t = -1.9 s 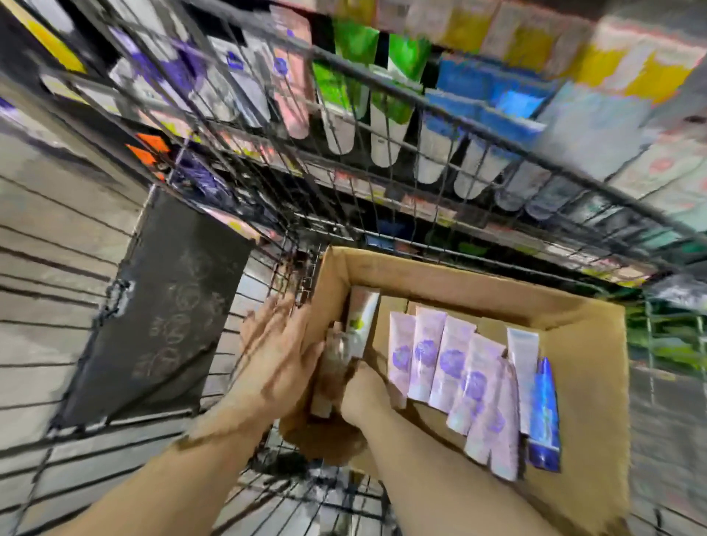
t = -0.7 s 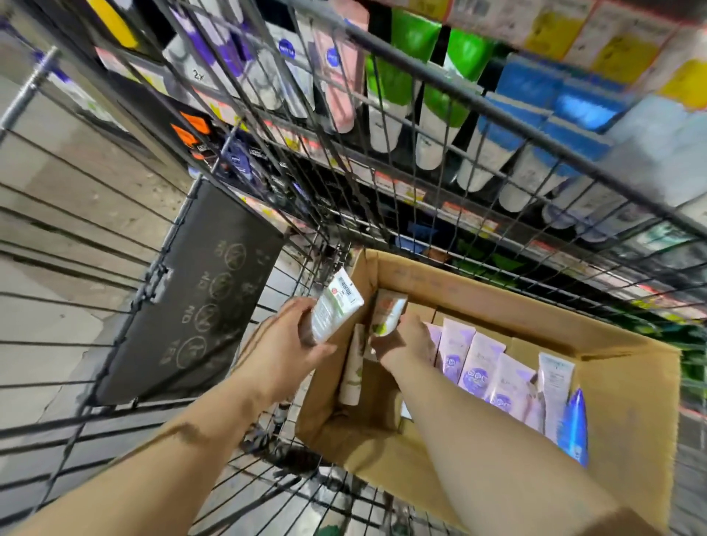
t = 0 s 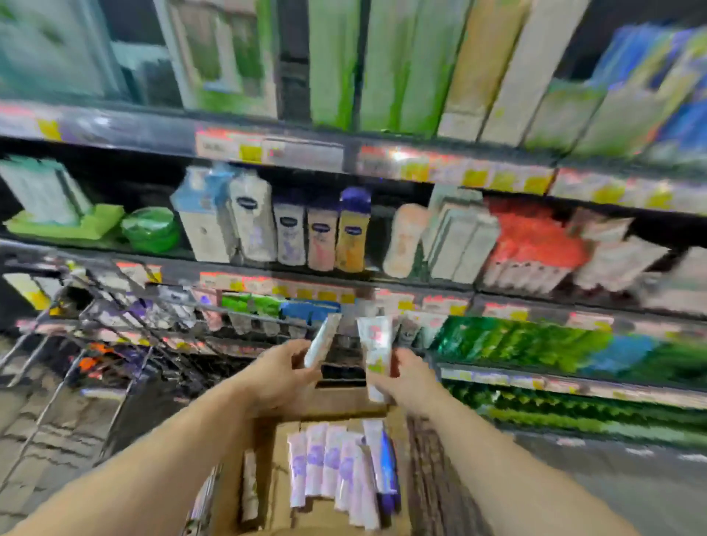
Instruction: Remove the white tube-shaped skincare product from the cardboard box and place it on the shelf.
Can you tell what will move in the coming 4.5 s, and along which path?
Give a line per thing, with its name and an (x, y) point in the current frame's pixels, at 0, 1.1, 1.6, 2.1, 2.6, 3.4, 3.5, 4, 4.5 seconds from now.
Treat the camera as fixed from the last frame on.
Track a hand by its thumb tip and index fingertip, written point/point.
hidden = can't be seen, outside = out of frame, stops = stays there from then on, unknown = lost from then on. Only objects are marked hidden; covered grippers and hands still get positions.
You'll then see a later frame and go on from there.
white tube with green leaf print: (321, 340) outside outside outside outside outside outside outside outside
white tube with green leaf print: (377, 351) outside outside outside outside outside stops
left hand: (323, 375)/(320, 356) outside outside outside outside outside outside outside outside
right hand: (364, 378)/(375, 370) outside outside outside outside outside outside outside outside

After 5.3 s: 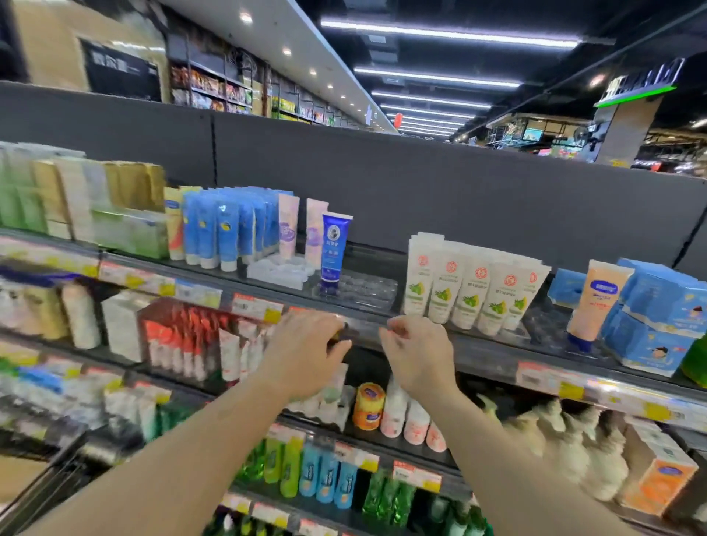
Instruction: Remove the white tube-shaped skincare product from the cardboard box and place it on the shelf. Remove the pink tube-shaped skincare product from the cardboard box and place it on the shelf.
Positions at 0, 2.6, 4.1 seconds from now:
left hand: (348, 338)/(347, 328) outside outside
right hand: (384, 327)/(385, 324) outside outside

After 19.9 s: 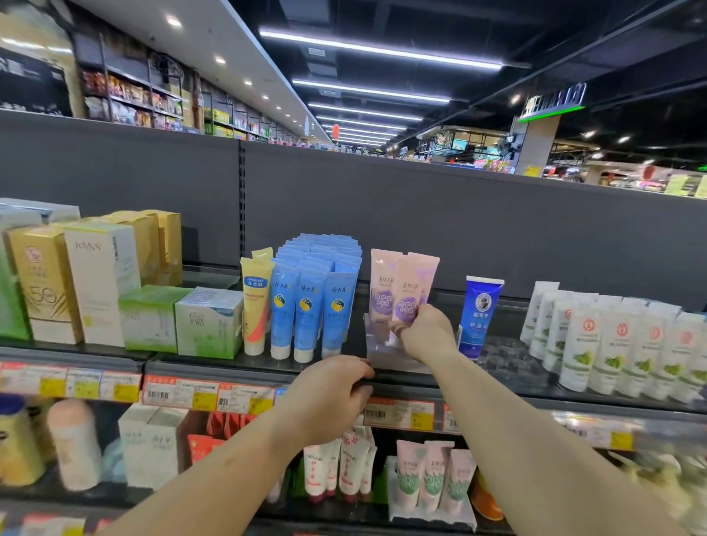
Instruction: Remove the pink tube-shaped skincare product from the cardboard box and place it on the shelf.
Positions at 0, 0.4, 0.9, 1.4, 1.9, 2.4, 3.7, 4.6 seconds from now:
pink tube with purple circle: hidden hidden outside outside outside outside (442, 315) (438, 302)
left hand: (372, 379)/(380, 370) (248, 406)/(261, 385) outside outside outside outside (405, 354)/(405, 327) (410, 364)/(414, 346)
right hand: (393, 322)/(406, 317) (355, 328)/(376, 314) outside outside outside outside (427, 338)/(437, 334) (421, 322)/(438, 311)

